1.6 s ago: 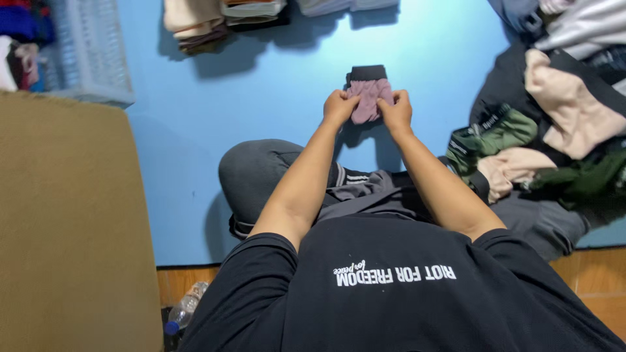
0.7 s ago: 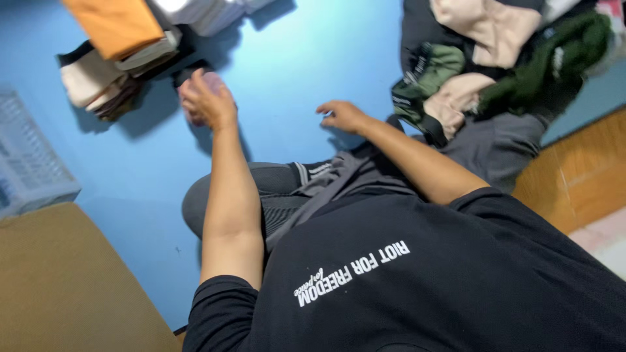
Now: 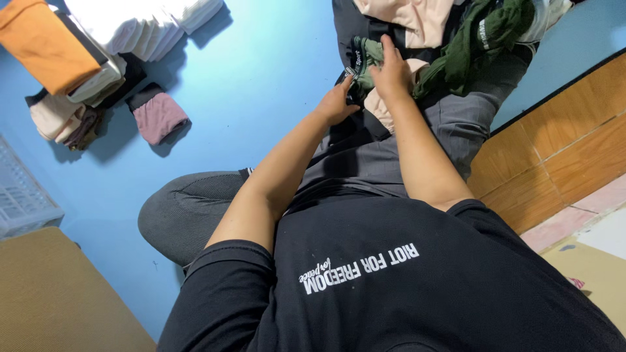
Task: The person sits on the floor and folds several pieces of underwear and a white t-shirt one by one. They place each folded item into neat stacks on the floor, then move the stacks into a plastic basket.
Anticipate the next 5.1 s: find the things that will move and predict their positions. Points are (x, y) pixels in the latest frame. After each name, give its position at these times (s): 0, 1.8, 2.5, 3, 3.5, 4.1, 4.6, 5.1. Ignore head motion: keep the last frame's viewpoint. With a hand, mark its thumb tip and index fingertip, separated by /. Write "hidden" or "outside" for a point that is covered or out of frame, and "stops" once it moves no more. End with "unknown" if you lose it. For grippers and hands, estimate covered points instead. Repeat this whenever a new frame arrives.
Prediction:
light green briefs with black Sport waistband: (366, 65) (275, 89) (273, 104) (259, 110) (268, 61) (267, 99) (255, 105) (253, 104)
left hand: (356, 109)/(350, 70) (195, 58)/(193, 46) (287, 160)/(272, 140) (270, 131)/(257, 115) (200, 83)/(203, 73) (220, 120)/(205, 114) (206, 112)/(194, 111) (266, 136)/(260, 130)
right hand: (372, 67)/(382, 40) (284, 161)/(270, 153) (303, 105)/(299, 102) (250, 111)/(252, 104) (297, 25)/(306, 32) (303, 138)/(298, 136) (287, 143)/(280, 142) (269, 115)/(268, 99)

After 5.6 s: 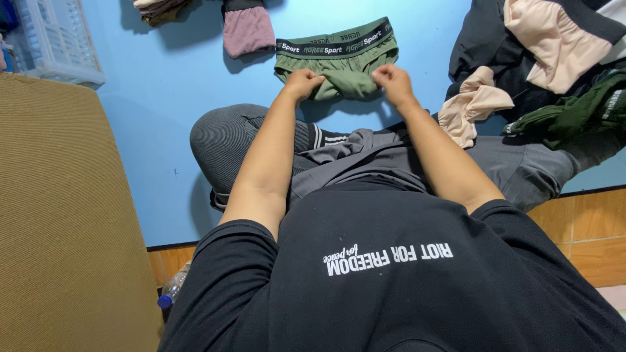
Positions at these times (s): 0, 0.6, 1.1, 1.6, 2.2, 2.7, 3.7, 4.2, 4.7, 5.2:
light green briefs with black Sport waistband: (336, 62) (340, 62) (342, 60) (343, 60) (345, 64) (344, 65) (362, 71) (375, 65) (360, 65) (347, 69)
left hand: (322, 78)/(316, 82) (321, 89)/(310, 86) (330, 104)/(315, 90) (323, 97)/(338, 69) (319, 82)/(306, 86) (308, 84)/(283, 62) (324, 74)/(319, 66) (360, 73)/(359, 56) (353, 74)/(356, 54) (338, 70)/(322, 66)
right hand: (370, 75)/(372, 73) (381, 81)/(374, 72) (349, 113)/(347, 83) (384, 90)/(369, 76) (392, 65)/(394, 59) (356, 81)/(361, 57) (359, 76)/(352, 67) (397, 69)/(415, 57) (373, 66)/(373, 58) (338, 96)/(333, 82)

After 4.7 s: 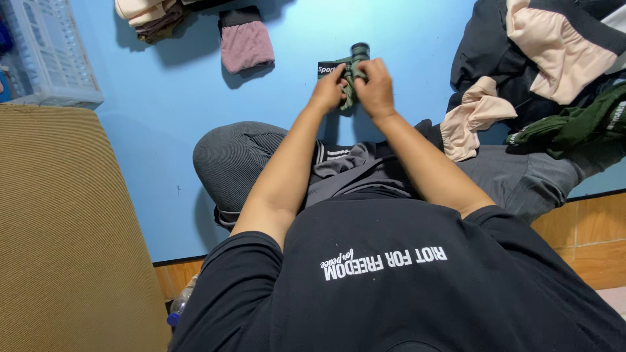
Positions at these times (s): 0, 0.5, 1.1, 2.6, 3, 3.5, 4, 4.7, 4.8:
light green briefs with black Sport waistband: (348, 76) (334, 82) (326, 79) (215, 47) (232, 33) (241, 66) stops
dark green Kasogi briefs: (577, 122) (577, 122) (577, 122) (577, 122) (577, 122) (577, 122) (605, 133) (414, 39) (386, 46)
left hand: (344, 84)/(345, 64) (328, 81)/(313, 77) (327, 79)/(316, 82) (234, 63)/(216, 54) (238, 54)/(218, 26) (375, 97)/(379, 71) (503, 165)/(531, 120) (385, 46)/(384, 23) (343, 71)/(347, 41)
right hand: (361, 77)/(361, 69) (328, 107)/(323, 94) (331, 87)/(333, 74) (258, 64)/(247, 48) (280, 84)/(274, 64) (378, 79)/(378, 73) (565, 119)/(600, 126) (470, 52)/(459, 41) (443, 51)/(442, 35)

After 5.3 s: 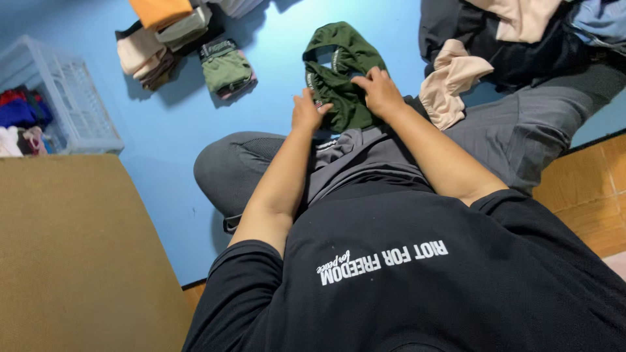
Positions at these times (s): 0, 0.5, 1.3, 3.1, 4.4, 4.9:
dark green Kasogi briefs: (344, 76) (352, 72) (348, 80) (342, 16) (342, 51) (342, 52)
left hand: (328, 108)/(309, 95) (338, 114)/(322, 113) (328, 50)/(326, 52) (253, 44)/(257, 30) (293, 78)/(285, 74) (298, 56)/(280, 49)
right hand: (367, 94)/(357, 81) (359, 88)/(361, 86) (387, 41)/(394, 41) (433, 13)/(431, 9) outside (341, 17)/outside

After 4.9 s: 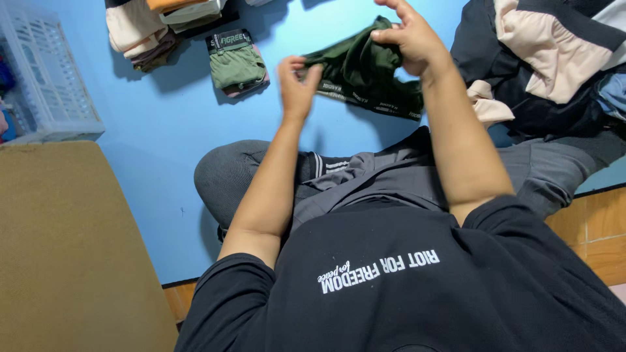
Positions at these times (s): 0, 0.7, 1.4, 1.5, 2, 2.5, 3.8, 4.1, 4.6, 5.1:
dark green Kasogi briefs: (367, 70) (387, 90) (360, 55) (344, 74) (345, 80) (340, 72) (346, 86) (351, 87) stops
left hand: (321, 68)/(303, 58) (322, 104)/(329, 90) (266, 55)/(275, 43) (273, 83)/(270, 61) (322, 114)/(309, 104) (339, 107)/(345, 94) (335, 121)/(339, 110) (334, 131)/(328, 104) (315, 98)/(298, 78) (290, 89)/(276, 88)
right hand: (374, 38)/(376, 8) (431, 66)/(424, 57) (393, 110)/(389, 96) (378, 140)/(376, 124) (372, 133)/(370, 126) (382, 98)/(374, 94) (362, 109)/(362, 95) (381, 112)/(387, 88) (401, 53)/(412, 41) (419, 46)/(433, 37)

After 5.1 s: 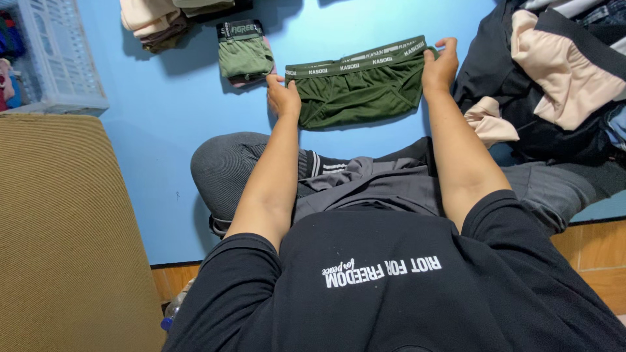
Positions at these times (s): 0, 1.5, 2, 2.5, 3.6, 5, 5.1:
dark green Kasogi briefs: (358, 86) (354, 86) (354, 81) (356, 89) (365, 84) (383, 83) (377, 82)
left hand: (293, 80)/(280, 78) (333, 131)/(340, 104) (316, 106)/(309, 101) (311, 102)/(295, 100) (313, 97)/(301, 85) (383, 99)/(384, 81) (380, 94)/(382, 80)
right hand: (425, 50)/(440, 42) (391, 127)/(380, 101) (406, 94)/(407, 89) (401, 80)/(403, 75) (345, 123)/(336, 98) (416, 69)/(425, 64) (402, 76)/(409, 70)

